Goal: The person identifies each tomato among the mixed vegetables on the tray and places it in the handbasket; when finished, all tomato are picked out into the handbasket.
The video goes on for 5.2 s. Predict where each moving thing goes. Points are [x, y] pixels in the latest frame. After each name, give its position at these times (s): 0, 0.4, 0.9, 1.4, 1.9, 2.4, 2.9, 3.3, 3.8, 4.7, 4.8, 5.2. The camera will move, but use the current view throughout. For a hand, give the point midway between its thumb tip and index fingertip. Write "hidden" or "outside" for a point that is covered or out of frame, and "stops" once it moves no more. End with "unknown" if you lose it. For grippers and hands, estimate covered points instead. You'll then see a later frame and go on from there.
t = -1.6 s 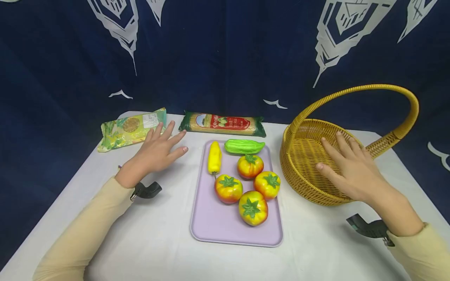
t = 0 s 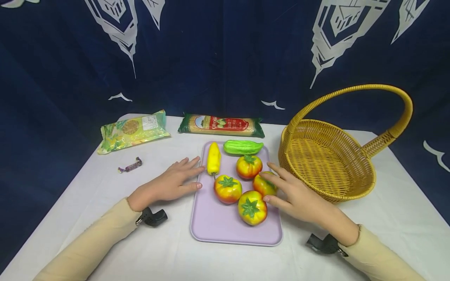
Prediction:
yellow-red tomato: [265, 184] [265, 184] [265, 184] [266, 184] [266, 183] [274, 178] [292, 168] [303, 161] [304, 155] stops

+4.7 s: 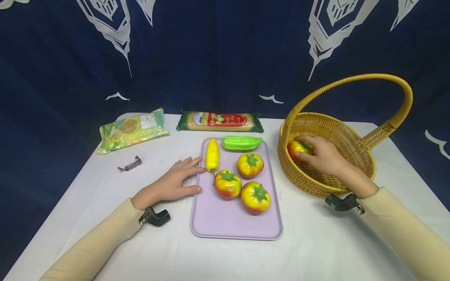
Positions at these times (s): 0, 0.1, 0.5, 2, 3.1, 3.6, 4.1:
right hand: [301, 146] [300, 147] [298, 147] [299, 150] [304, 143] [297, 156] [273, 178]

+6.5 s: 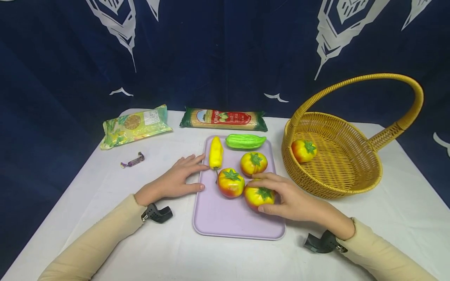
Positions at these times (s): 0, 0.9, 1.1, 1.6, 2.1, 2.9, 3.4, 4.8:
yellow-red tomato: [260, 196] [308, 158] [318, 153] [328, 149] [331, 149] [329, 155] stops
right hand: [258, 198] [308, 157] [319, 150] [330, 142] [332, 142] [328, 147] [328, 147] [331, 142]

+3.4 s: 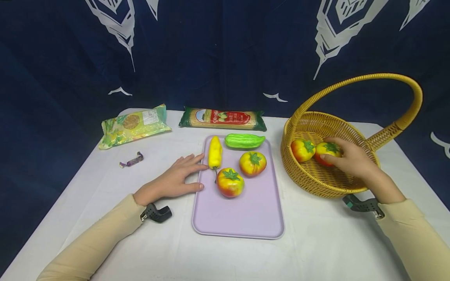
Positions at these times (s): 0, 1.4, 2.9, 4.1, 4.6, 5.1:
right hand: [326, 147] [330, 142] [275, 161] [236, 182] [232, 186] [231, 189]

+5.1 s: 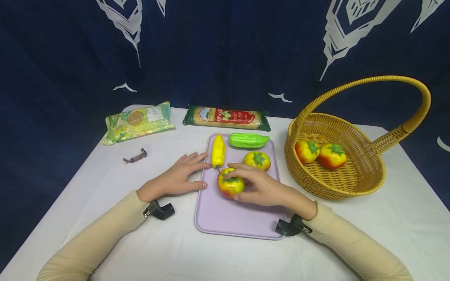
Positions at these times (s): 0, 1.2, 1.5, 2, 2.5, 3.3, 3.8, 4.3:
yellow-red tomato: [231, 183] [232, 184] [232, 184] [232, 184] [232, 184] [253, 170] [282, 160] [307, 157]
right hand: [235, 188] [236, 191] [235, 190] [235, 190] [235, 189] [258, 176] [287, 166] [313, 160]

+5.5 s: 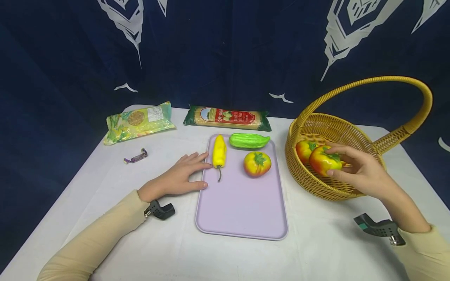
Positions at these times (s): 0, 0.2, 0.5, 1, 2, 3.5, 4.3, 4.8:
yellow-red tomato: [326, 161] [324, 164] [322, 165] [316, 162] stops
right hand: [332, 164] [330, 166] [328, 167] [320, 163] [319, 164] [319, 166] [319, 163] [322, 159]

